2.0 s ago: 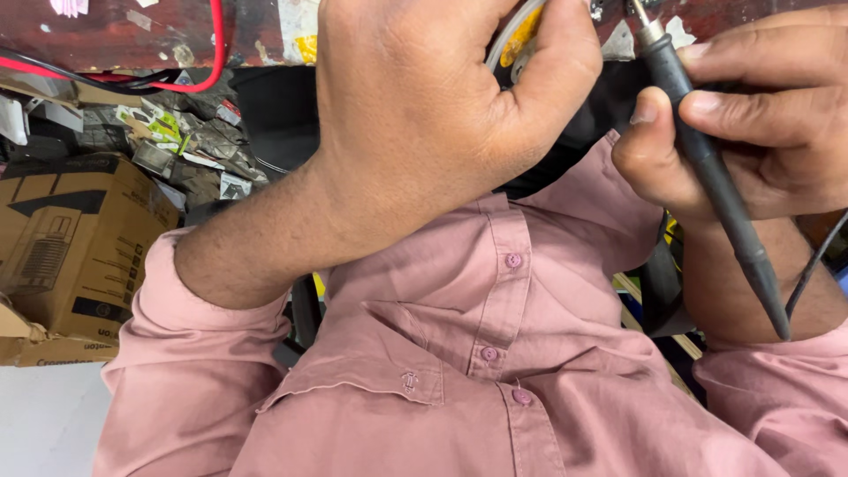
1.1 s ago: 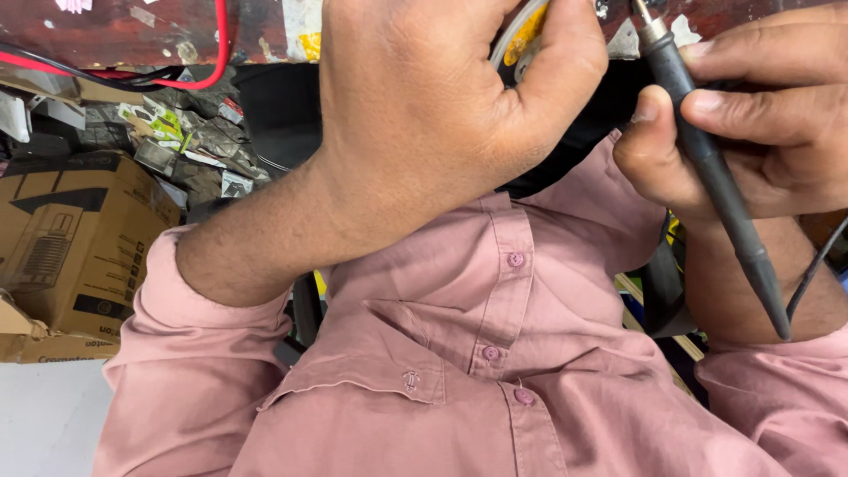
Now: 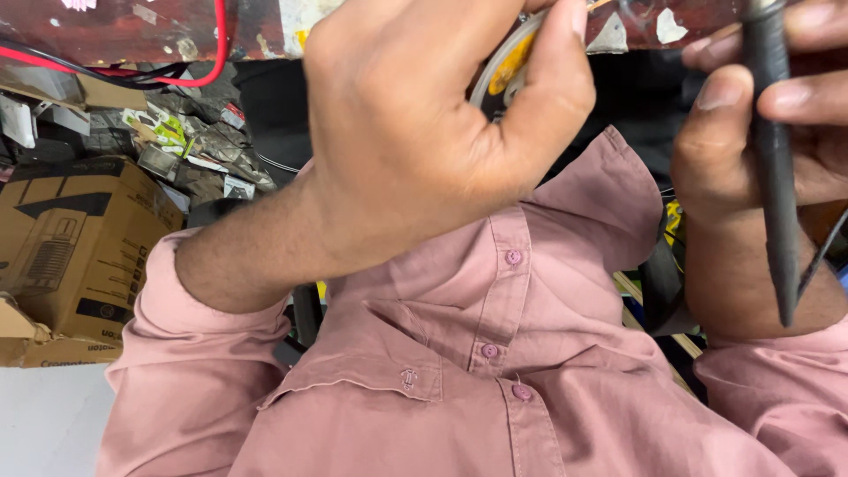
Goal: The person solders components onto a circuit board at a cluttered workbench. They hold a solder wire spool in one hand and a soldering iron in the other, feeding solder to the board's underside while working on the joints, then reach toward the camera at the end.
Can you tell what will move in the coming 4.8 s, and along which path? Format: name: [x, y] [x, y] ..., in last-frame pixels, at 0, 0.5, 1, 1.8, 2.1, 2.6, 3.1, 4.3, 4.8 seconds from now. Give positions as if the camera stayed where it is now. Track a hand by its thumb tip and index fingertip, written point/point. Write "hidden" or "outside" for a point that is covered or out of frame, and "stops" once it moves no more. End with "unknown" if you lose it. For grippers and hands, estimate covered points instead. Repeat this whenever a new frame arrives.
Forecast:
black soldering iron: [774, 139] [752, 115] outside hidden outside hidden hidden hidden hidden
round wire spool with yellow label: [511, 66] [530, 28] outside hidden hidden hidden hidden hidden hidden
left hand: [525, 36]/[528, 32] outside outside unknown
right hand: [677, 95]/[737, 82] [735, 31]/[788, 1] outside unknown

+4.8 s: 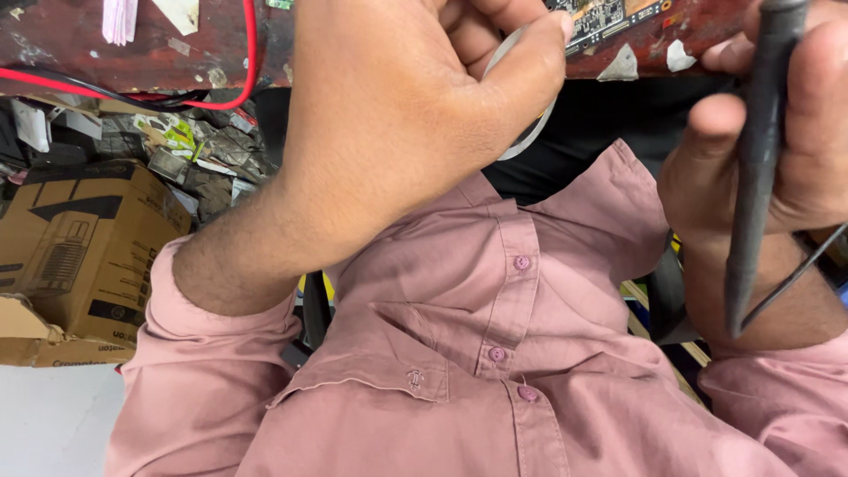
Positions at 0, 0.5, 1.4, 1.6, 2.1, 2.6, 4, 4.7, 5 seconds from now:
black soldering iron: [761, 146] [731, 137] [733, 122] [731, 122] [720, 127] [731, 114] [770, 80] [782, 67] [788, 65]
round wire spool with yellow label: [514, 86] [562, 11] outside outside outside outside outside outside outside
left hand: [544, 30]/[530, 42] outside outside outside outside outside outside outside outside
right hand: [679, 88]/[710, 47] [673, 100]/[728, 66] [676, 74]/[729, 49] [677, 77]/[724, 51] [686, 87]/[723, 65] [680, 72]/[731, 49] [720, 41]/[775, 10] [726, 28]/outside [731, 30]/outside

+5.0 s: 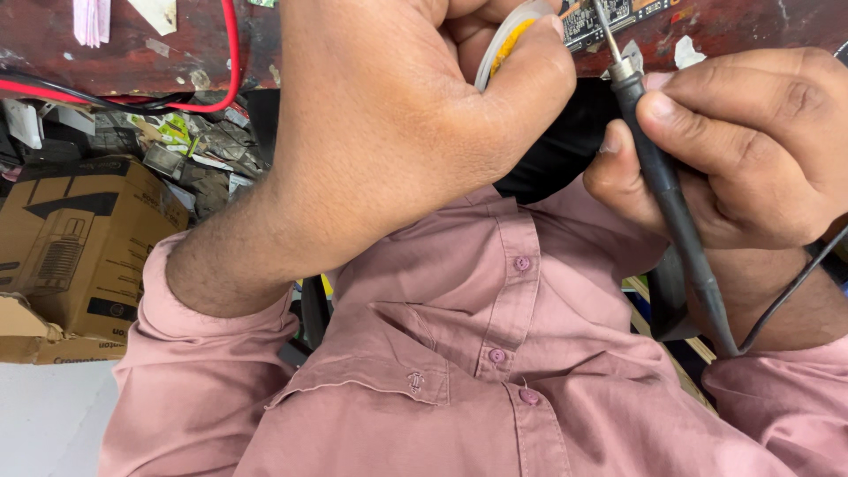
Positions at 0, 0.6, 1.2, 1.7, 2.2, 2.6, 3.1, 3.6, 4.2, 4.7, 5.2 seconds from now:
black soldering iron: [661, 179] [671, 177] [680, 169] [688, 164] [689, 167] [691, 167] [690, 172] [685, 177] [685, 173] [691, 166] [692, 166]
round wire spool with yellow label: [511, 46] [517, 37] [529, 22] [538, 16] [541, 22] [545, 25] [543, 32] [538, 42] [542, 36] [550, 28] [552, 29]
left hand: [523, 34]/[499, 72] [533, 24]/[491, 69] [542, 12]/[508, 56] [551, 3]/[517, 51] [554, 10]/[521, 57] [558, 13]/[528, 61] [554, 20]/[520, 70] [548, 34]/[514, 76] [554, 27]/[526, 64] [564, 13]/[527, 55] [563, 18]/[519, 61]
right hand: [611, 133]/[654, 116] [625, 125]/[665, 105] [629, 118]/[673, 98] [634, 114]/[680, 93] [636, 120]/[679, 97] [639, 120]/[683, 96] [634, 128]/[681, 108] [632, 134]/[672, 112] [633, 129]/[677, 111] [639, 124]/[680, 99] [635, 123]/[682, 100]

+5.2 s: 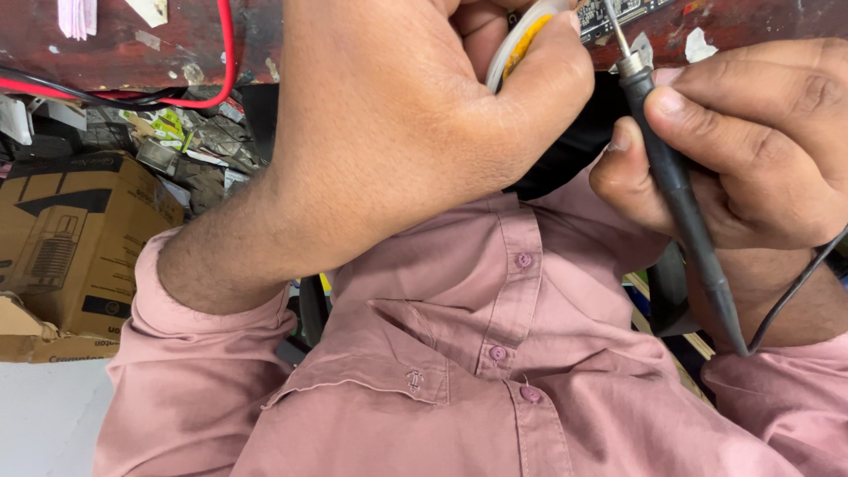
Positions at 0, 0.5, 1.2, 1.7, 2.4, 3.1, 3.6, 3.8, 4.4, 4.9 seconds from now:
black soldering iron: [673, 179] [673, 179] [676, 178] [708, 178] [736, 141] [711, 130] [687, 125] [669, 131] [754, 111] [704, 124]
round wire spool with yellow label: [523, 44] [525, 45] [529, 45] [525, 55] [534, 27] [535, 25] [531, 9] [534, 0] outside outside
black circuit board with copper patch: [625, 8] [625, 8] [625, 8] [625, 8] outside outside outside outside outside outside
left hand: [535, 33]/[491, 76] [537, 32]/[492, 80] [543, 33]/[494, 81] [539, 44]/[507, 64] [563, 9]/[566, 7] [549, 8]/[552, 6] outside/[534, 11] outside outside outside
right hand: [618, 133]/[662, 113] [623, 134]/[659, 108] [626, 133]/[662, 108] [657, 135]/[694, 114] [702, 47]/[705, 45] [641, 70]/[675, 48] [645, 62]/[657, 53] [591, 77]/[639, 67] [697, 85]/[794, 9] [672, 78]/[703, 40]

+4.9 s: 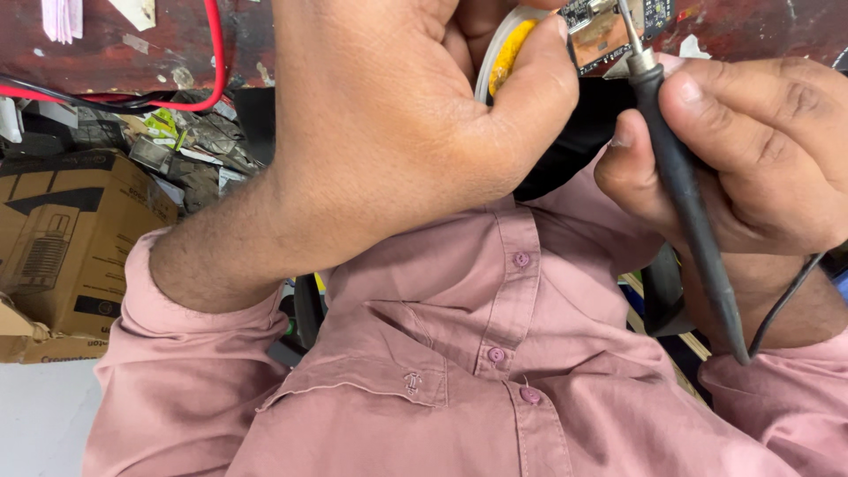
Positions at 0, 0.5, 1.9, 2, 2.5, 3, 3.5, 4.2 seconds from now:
round wire spool with yellow label: [511, 56] [516, 52] [524, 44] [523, 43] [525, 40] [522, 24] [529, 31] [527, 24]
left hand: [531, 42]/[550, 11] [534, 29]/[542, 16] [539, 37]/[557, 12] [540, 34]/[562, 3] [544, 17]/outside [556, 5]/outside [556, 9]/[537, 7] outside
right hand: [647, 127]/[676, 96] [639, 123]/[673, 88] [644, 124]/[666, 88] [640, 122]/[668, 88] [656, 131]/[677, 96] [661, 121]/[687, 84] [655, 117]/[692, 80] [651, 120]/[685, 81]

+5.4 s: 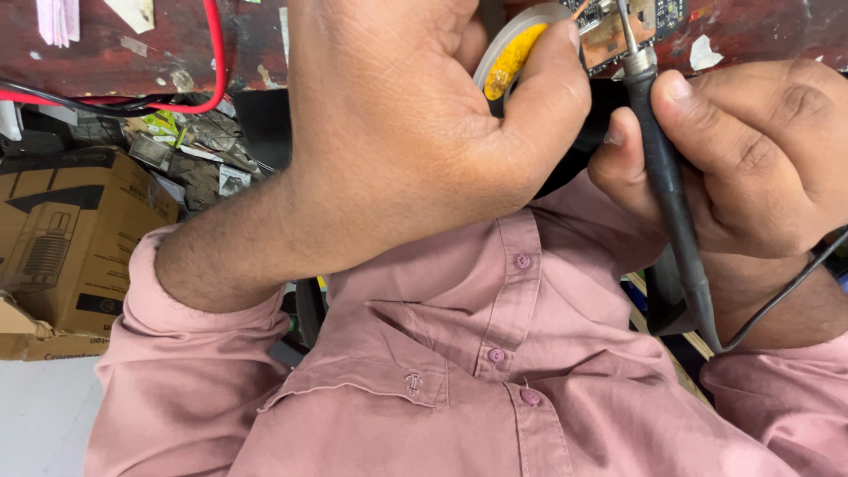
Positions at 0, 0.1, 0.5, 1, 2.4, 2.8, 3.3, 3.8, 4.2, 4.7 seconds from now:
black soldering iron: [666, 182] [666, 182] [668, 178] [663, 180] [673, 178] [675, 177] [678, 176] [684, 173] [687, 168] [688, 163]
round wire spool with yellow label: [514, 58] [515, 57] [517, 54] [515, 56] [521, 52] [525, 51] [526, 48] [532, 44] [535, 38] [540, 30]
left hand: [546, 30]/[516, 43] [553, 28]/[521, 39] [546, 28]/[518, 35] [547, 28]/[535, 9] [557, 25]/[542, 10] [561, 26]/[547, 4] [561, 26]/[553, 4] [554, 31]/outside [549, 22]/outside [546, 13]/outside
right hand: [655, 140]/[671, 108] [653, 139]/[668, 99] [647, 132]/[666, 90] [649, 138]/[669, 103] [659, 138]/[678, 107] [658, 136]/[675, 94] [659, 137]/[681, 95] [643, 124]/[684, 83] [648, 120]/[691, 80] [652, 115]/[694, 82]

